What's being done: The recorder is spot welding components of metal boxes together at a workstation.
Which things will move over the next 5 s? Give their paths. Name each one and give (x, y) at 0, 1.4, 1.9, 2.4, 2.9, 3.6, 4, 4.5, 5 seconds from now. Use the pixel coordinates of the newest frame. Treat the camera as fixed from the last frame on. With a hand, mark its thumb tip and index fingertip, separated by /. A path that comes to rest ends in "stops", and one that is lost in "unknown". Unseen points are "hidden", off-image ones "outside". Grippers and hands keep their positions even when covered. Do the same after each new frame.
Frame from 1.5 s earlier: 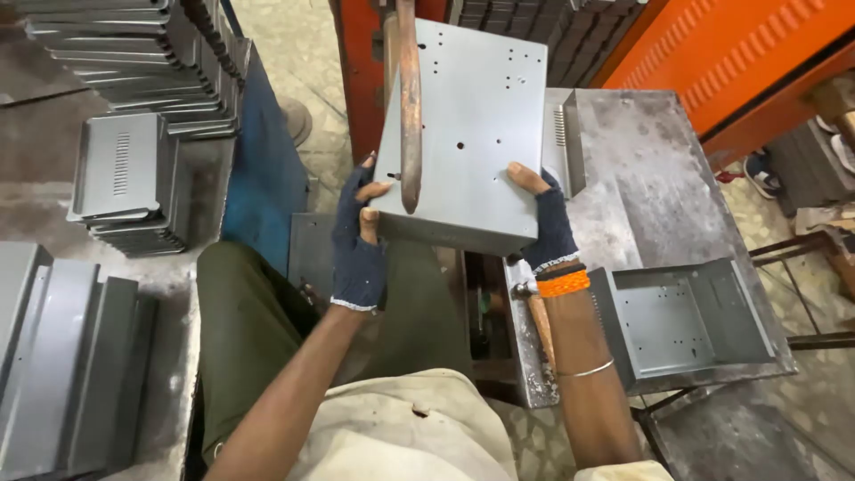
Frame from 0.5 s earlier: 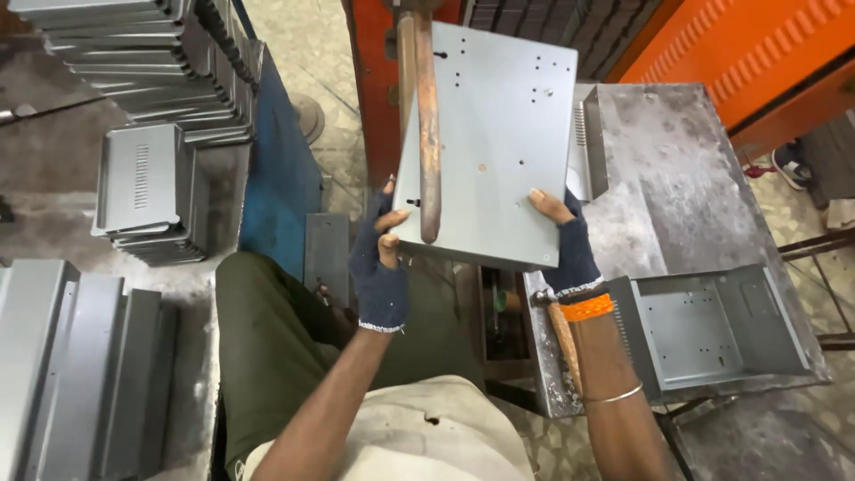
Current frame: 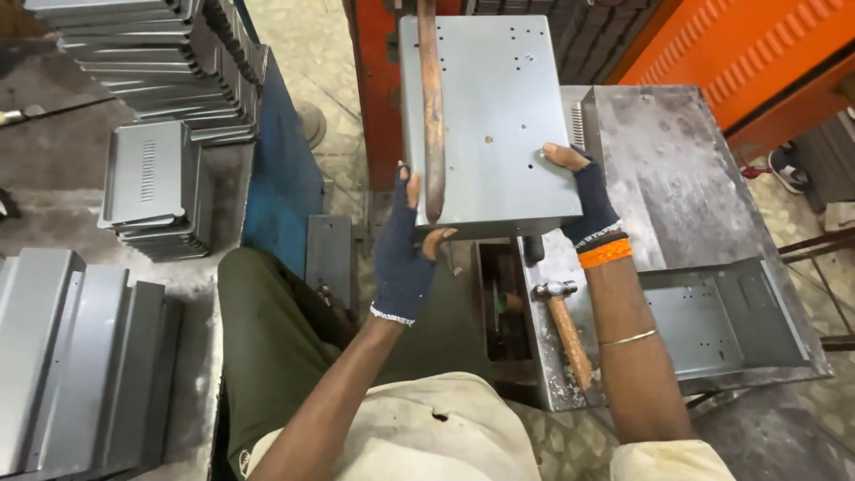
gray metal box with vented end: (488, 127) (419, 134) (409, 139) (450, 216) (486, 198) (518, 195) (518, 196) (523, 197) (522, 183)
left hand: (457, 224)/(415, 171) (350, 220)/(326, 179) (327, 214)/(315, 185) (402, 215)/(357, 206) (424, 203)/(400, 158) (426, 225)/(411, 168) (427, 225)/(414, 170) (430, 235)/(415, 178) (432, 208)/(415, 159)
right hand: (556, 151)/(548, 145) (498, 186)/(475, 178) (470, 188)/(473, 173) (480, 235)/(520, 220) (457, 159)/(474, 181) (476, 171)/(491, 180) (478, 170)/(492, 179) (472, 177)/(493, 193) (480, 154)/(495, 170)

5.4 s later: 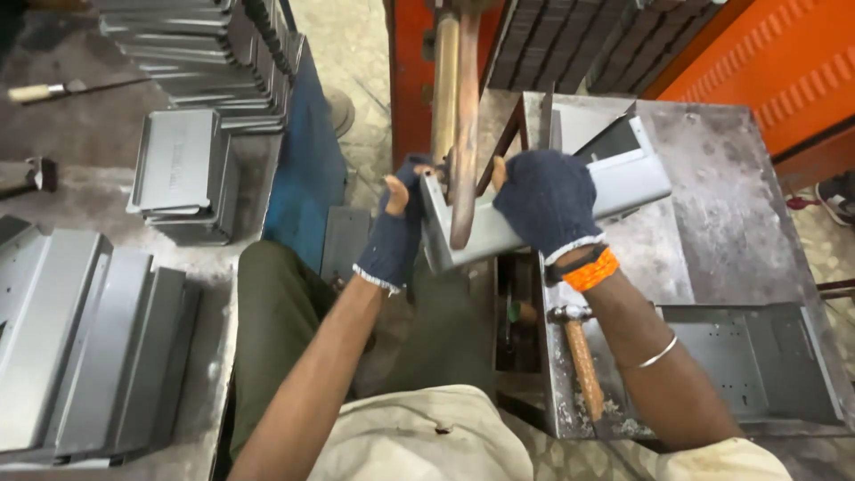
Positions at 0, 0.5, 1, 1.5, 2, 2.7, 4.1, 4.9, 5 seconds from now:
gray metal box with vented end: (541, 194) (549, 202) (548, 250) (418, 294) (440, 305) (372, 214) (363, 160) (357, 166) (358, 167)
left hand: (380, 179)/(429, 175) (385, 186)/(443, 181) (327, 203)/(406, 192) (363, 273)/(386, 265) (387, 283)/(394, 293) (430, 192)/(401, 216) (426, 158)/(409, 160) (422, 176)/(411, 176) (423, 176)/(411, 174)
right hand: (501, 175)/(515, 184) (512, 178)/(525, 186) (496, 221)/(514, 236) (568, 272)/(543, 304) (595, 289)/(563, 324) (473, 273)/(488, 210) (455, 239)/(475, 185) (450, 232)/(475, 179) (446, 230)/(471, 179)

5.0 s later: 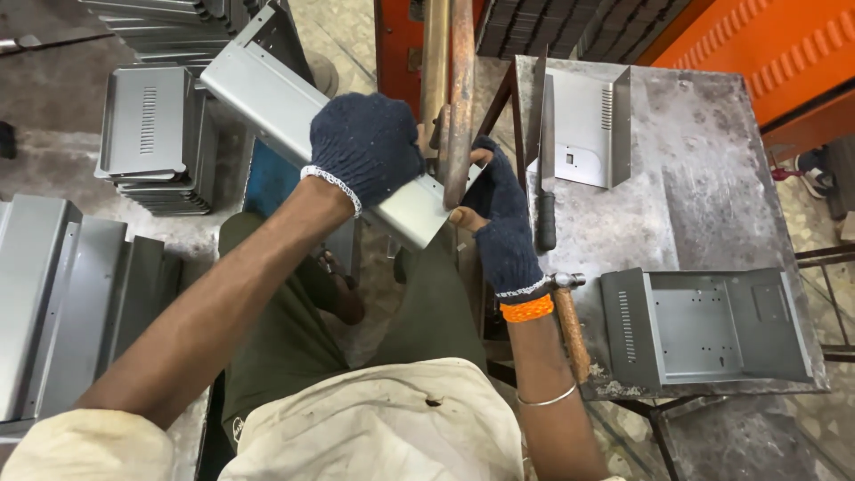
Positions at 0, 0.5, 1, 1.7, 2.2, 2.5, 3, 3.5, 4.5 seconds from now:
gray metal box with vented end: (338, 138) (341, 132) (348, 124) (346, 141) (341, 278) (366, 291) (386, 293) (427, 319) (730, 312)
wooden-handled ball-peen hammer: (569, 323) (569, 323) (569, 323) (569, 323) (562, 306) (553, 375) (558, 376) (576, 287) (562, 264)
left hand: (409, 147)/(396, 145) (405, 141)/(396, 146) (425, 131)/(409, 131) (421, 140)/(401, 143) (405, 232)/(386, 254) (426, 231)/(412, 263) (451, 237)/(433, 276) (490, 277)/(463, 318) (594, 388)/(600, 377)
right hand: (434, 205)/(459, 150) (456, 203)/(465, 145) (560, 158)/(483, 129) (541, 152)/(473, 132) (555, 311)/(575, 299) (556, 340)/(553, 325) (525, 345)/(532, 342) (563, 288)/(575, 266) (768, 335)/(773, 361)

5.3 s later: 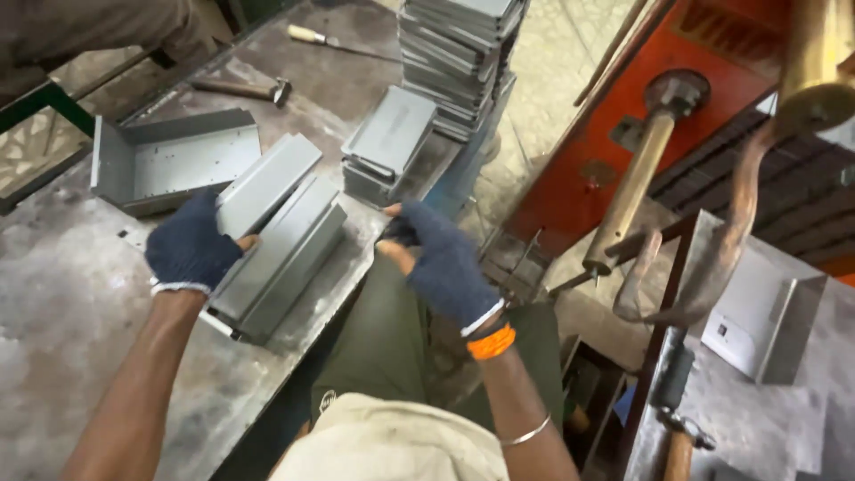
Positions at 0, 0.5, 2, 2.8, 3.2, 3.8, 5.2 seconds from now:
gray U-shaped metal box body: (265, 187) (377, 80) (800, 370) (711, 361) (712, 360) (756, 313) (702, 322)
gray vented metal end panel: (390, 128) (390, 128) (509, 299) (558, 321) (563, 321) (602, 281) (576, 356)
left hand: (262, 243)/(218, 197) (342, 98)/(294, 65) (502, 260)/(521, 273) (568, 281)/(568, 304) (574, 335)/(562, 289) (623, 376)/(602, 257) (593, 271)/(595, 229)
right hand: (381, 245)/(389, 206) (417, 192)/(449, 139) (802, 433)/(772, 412) (629, 406)/(625, 388) (625, 407)/(631, 391) (680, 354)/(689, 337) (702, 407)/(702, 381)

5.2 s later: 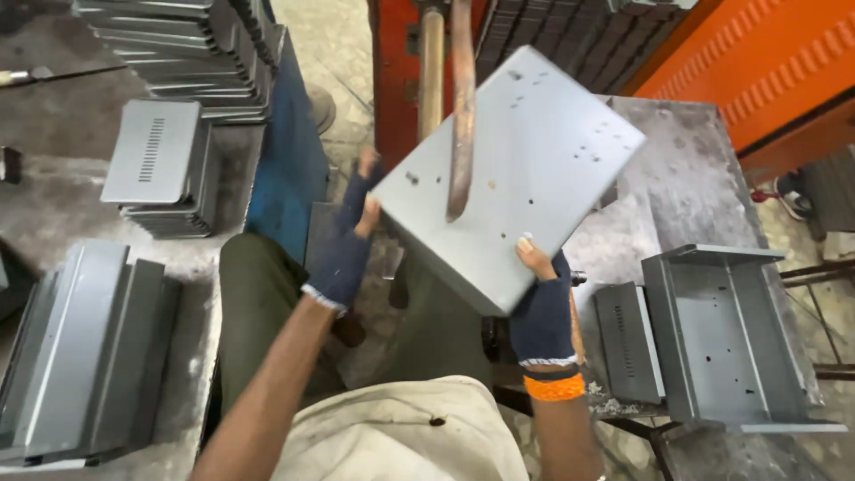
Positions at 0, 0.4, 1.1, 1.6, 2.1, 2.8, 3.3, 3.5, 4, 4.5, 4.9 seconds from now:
gray U-shaped metal box body: (508, 180) (518, 160) (514, 156) (526, 142) (520, 138) (490, 138) (440, 130) (430, 126) (495, 162) (455, 248) (540, 199)
gray vented metal end panel: (441, 267) (486, 265) (477, 261) (497, 251) (516, 246) (469, 250) (422, 236) (402, 231) (470, 256) (408, 256) (437, 224)
left hand: (382, 192)/(370, 150) (406, 202)/(430, 185) (406, 203)/(426, 188) (421, 199)/(435, 187) (467, 236)/(446, 187) (420, 233)/(395, 173) (364, 221)/(347, 175) (342, 216)/(326, 176) (426, 224)/(378, 178) (447, 198)/(424, 168) (454, 230)/(436, 163)
right hand: (541, 249)/(536, 227) (567, 220)/(564, 209) (566, 221)/(556, 210) (572, 203)/(573, 189) (583, 183)/(579, 178) (547, 191)/(540, 181) (496, 185)/(494, 171) (479, 186)/(466, 179) (548, 224)/(538, 224) (477, 192)/(481, 202) (500, 174)/(514, 189)

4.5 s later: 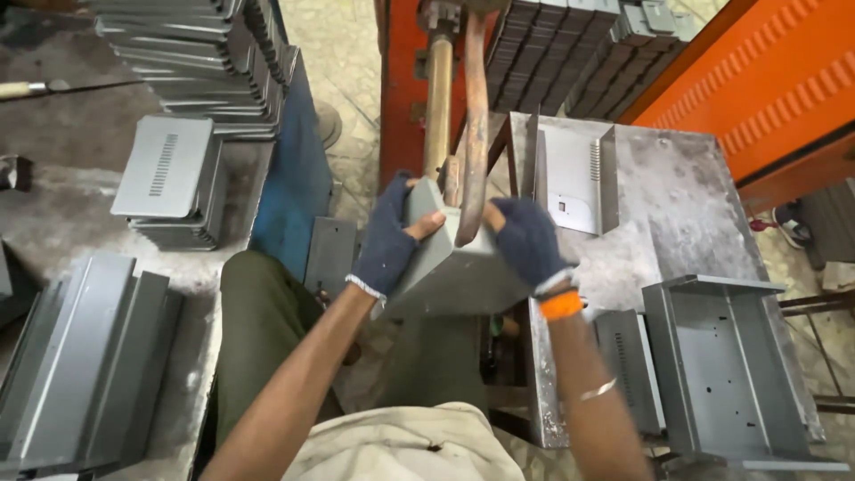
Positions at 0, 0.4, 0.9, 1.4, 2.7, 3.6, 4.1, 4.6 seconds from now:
gray U-shaped metal box body: (454, 261) (537, 215) (541, 215) (549, 212) (541, 253) (436, 308) (365, 180) (367, 175)
gray vented metal end panel: (407, 267) (437, 236) (437, 241) (443, 239) (424, 269) (482, 302) (479, 241) (481, 233)
left hand: (448, 212)/(426, 182) (454, 242)/(438, 177) (449, 249)/(435, 189) (454, 252)/(439, 192) (349, 208)/(408, 198) (389, 258)/(387, 292) (431, 179)/(408, 184) (422, 180)/(410, 178)
right hand: (477, 206)/(481, 216) (499, 190)/(513, 205) (501, 200)/(513, 205) (506, 198)/(515, 203) (492, 217)/(508, 239) (580, 281)/(576, 272) (448, 269)/(483, 196) (451, 256)/(477, 203)

